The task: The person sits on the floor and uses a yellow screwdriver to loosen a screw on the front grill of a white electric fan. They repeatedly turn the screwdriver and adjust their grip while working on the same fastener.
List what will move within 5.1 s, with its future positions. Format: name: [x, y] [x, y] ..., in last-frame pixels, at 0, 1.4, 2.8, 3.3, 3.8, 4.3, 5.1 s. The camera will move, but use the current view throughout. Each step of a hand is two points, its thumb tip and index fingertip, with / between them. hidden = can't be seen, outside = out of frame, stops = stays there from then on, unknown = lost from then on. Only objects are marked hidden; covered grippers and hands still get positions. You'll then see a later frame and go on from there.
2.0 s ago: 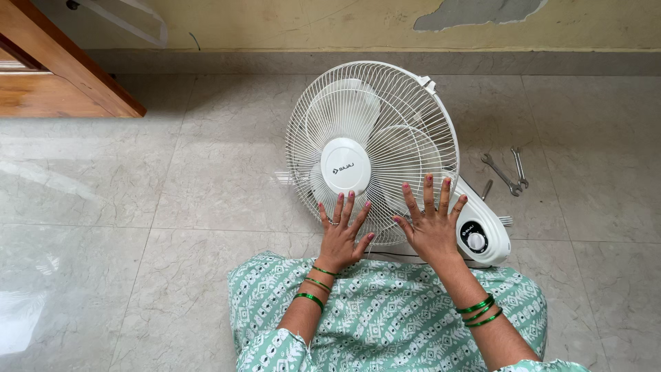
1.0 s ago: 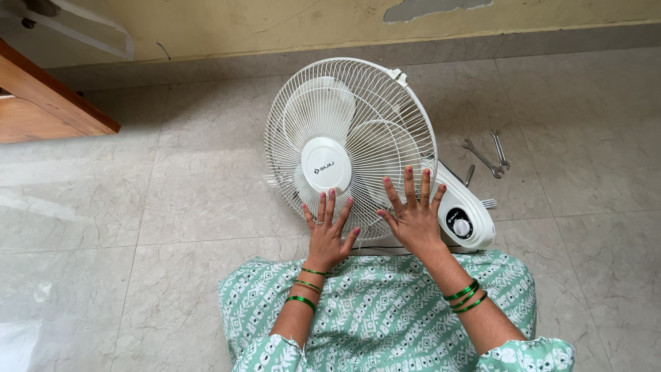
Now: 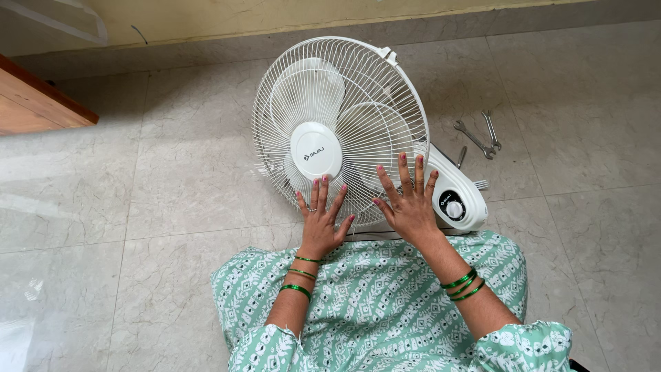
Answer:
white electric fan: [353, 136] [341, 138] [331, 124] [328, 120] [331, 117] [326, 111] [329, 110]
yellow screwdriver: hidden hidden [438, 198] [460, 201] [472, 187] [447, 185] [563, 307]
metal fork: [479, 185] [479, 185] [479, 185] [479, 185] [479, 185] [475, 185] [573, 299]
left hand: [354, 217]/[346, 186] [318, 201]/[292, 190] [329, 250]/[344, 233] [302, 236]/[312, 221] [303, 228]/[307, 215] [321, 228]/[316, 201] [320, 223]/[317, 199]
right hand: [374, 202]/[377, 170] [431, 225]/[453, 207] [430, 209]/[440, 203] [448, 214]/[462, 215] [467, 188]/[475, 191] [446, 190]/[452, 178] [546, 301]/[557, 294]

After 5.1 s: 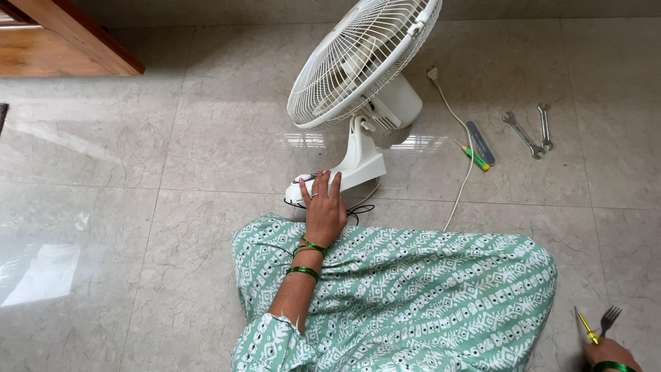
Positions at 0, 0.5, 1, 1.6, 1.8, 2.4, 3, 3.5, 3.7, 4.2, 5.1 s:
white electric fan: [364, 81] [364, 76] [361, 77] [366, 79] [370, 75] [367, 73] [367, 86] [386, 132] [404, 137] [410, 125] [402, 157]
yellow screwdriver: [589, 331] [498, 178] [549, 170] [588, 199] [534, 154] [448, 8] [455, 28] [494, 97] [507, 119] [547, 112] [504, 219]
metal fork: [604, 329] [617, 354] stops
white power cord with plug: [471, 147] [471, 147] [526, 163] [611, 254] stops
left hand: [339, 200]/[338, 174] [339, 199]/[336, 175] [337, 196]/[334, 177] [337, 185]/[312, 166] [325, 179]/[297, 175] [314, 175]/[302, 184] [339, 197]/[349, 175] [323, 236]/[339, 215] [317, 217]/[337, 206] [367, 220]/[370, 185] [304, 188]/[312, 181]
right hand: [570, 321]/[585, 316] [482, 181]/[493, 189] [520, 169]/[523, 169] [567, 193]/[565, 211] [518, 138]/[505, 162] outside/[436, 30] [424, 33]/[450, 36] [458, 99]/[491, 93] [468, 119]/[499, 110] [526, 98]/[537, 75] [483, 204]/[485, 184]

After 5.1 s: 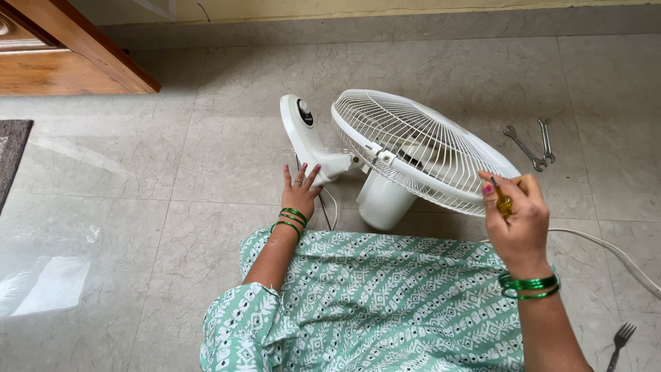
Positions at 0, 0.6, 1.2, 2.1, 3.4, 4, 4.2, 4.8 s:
white electric fan: [405, 157] [398, 165] [406, 173] [405, 172] [405, 172] [403, 171] [401, 171] [388, 172]
yellow screwdriver: [502, 200] [469, 218] [424, 211] [393, 192] [385, 186] [380, 182] [381, 183] [384, 191]
left hand: [313, 194]/[320, 188] [356, 169]/[356, 140] [354, 162]/[364, 151] [350, 155]/[356, 144] [349, 156]/[357, 145] [347, 157]/[356, 146] [355, 161]/[360, 148] [357, 168]/[362, 159]
right hand: [482, 187]/[483, 171] [456, 218]/[471, 198] [422, 219]/[423, 198] [401, 206]/[404, 195] [395, 206]/[390, 197] [390, 203]/[385, 190] [392, 202]/[385, 188] [382, 203]/[395, 189]

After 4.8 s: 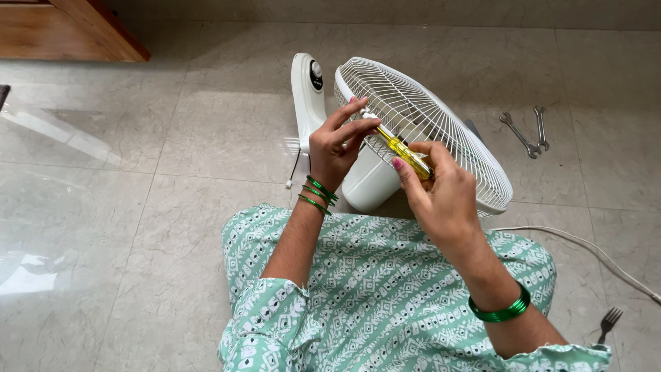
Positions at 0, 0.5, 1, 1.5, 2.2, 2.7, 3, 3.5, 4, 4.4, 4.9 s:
yellow screwdriver: [402, 151] [398, 146] [396, 141] [392, 138] [402, 150] [399, 146] [398, 143] [391, 140] [401, 142] [401, 148] [388, 138]
left hand: [371, 130]/[378, 118] [373, 133]/[372, 103] [368, 131]/[369, 102] [372, 130]/[370, 103] [374, 131]/[381, 117] [377, 133]/[371, 104] [375, 132]/[372, 107] [375, 132]/[363, 94] [371, 128]/[379, 114] [374, 132]/[360, 94] [370, 134]/[363, 102]
right hand: [399, 164]/[412, 150] [399, 155]/[401, 160] [396, 151]/[408, 148] [413, 158]/[408, 132] [393, 152]/[405, 140] [395, 150]/[396, 138] [392, 150]/[398, 140] [402, 161]/[393, 142] [393, 143]/[405, 120] [397, 150]/[400, 150] [401, 152]/[400, 138]

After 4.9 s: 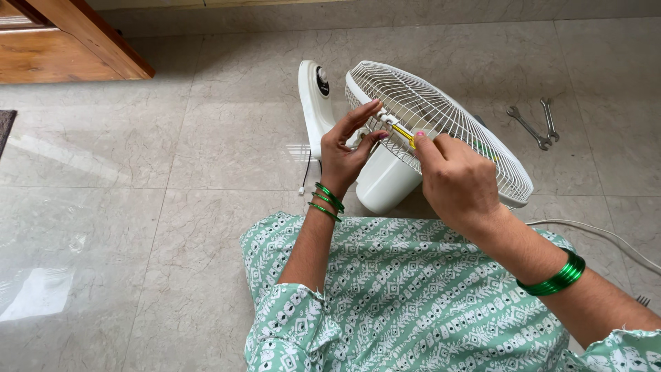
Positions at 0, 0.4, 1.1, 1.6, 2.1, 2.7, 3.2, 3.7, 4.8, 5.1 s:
white electric fan: [417, 132] [416, 131] [416, 131] [416, 131] [416, 131] [416, 131] [416, 131] [425, 130] [435, 130] [439, 134]
yellow screwdriver: [408, 137] [412, 142] [413, 157] [414, 143] [410, 143] [415, 147] [419, 145] [417, 143] [414, 146] [417, 137]
left hand: [387, 135]/[380, 103] [392, 150]/[407, 134] [391, 150]/[405, 133] [395, 146]/[389, 130] [403, 142]/[410, 156] [405, 140]/[409, 151] [382, 138]/[376, 116] [385, 127]/[390, 102] [394, 136]/[387, 102] [401, 140]/[383, 98]
right hand: [421, 152]/[420, 137] [426, 161]/[414, 140] [427, 186]/[430, 169] [435, 166]/[437, 147] [429, 168]/[428, 149] [423, 171]/[425, 157] [431, 162]/[431, 145] [428, 162]/[430, 142] [419, 171]/[421, 146] [432, 167]/[426, 144]

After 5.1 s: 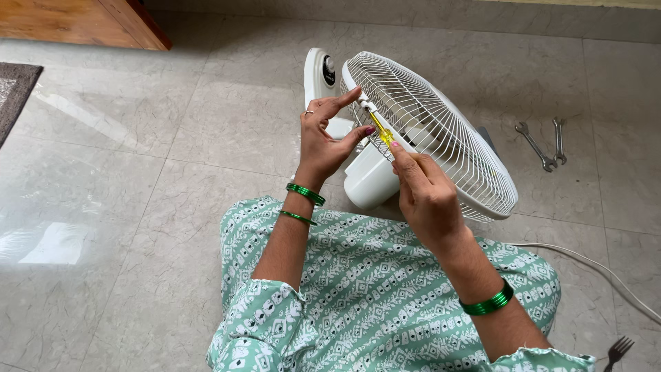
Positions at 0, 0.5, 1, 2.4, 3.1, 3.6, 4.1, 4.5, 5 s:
white electric fan: [411, 132] [423, 146] [428, 136] [419, 127] [423, 128] [421, 129] [416, 133] [407, 133] [405, 137]
yellow screwdriver: [384, 133] [406, 141] [433, 144] [403, 149] [400, 147] [395, 147] [387, 144] [391, 137] [387, 144]
left hand: [376, 135]/[361, 92] [382, 140]/[350, 82] [392, 150]/[397, 141] [361, 117]/[359, 92] [356, 110]/[356, 92] [357, 109]/[356, 91] [359, 116]/[356, 94] [359, 122]/[354, 98] [346, 109]/[353, 95]
right hand: [398, 164]/[391, 140] [430, 169]/[406, 149] [450, 167]/[453, 145] [406, 166]/[421, 151] [402, 166]/[417, 149] [395, 168]/[409, 152] [389, 167]/[398, 150] [412, 165]/[403, 142] [397, 164]/[396, 149]

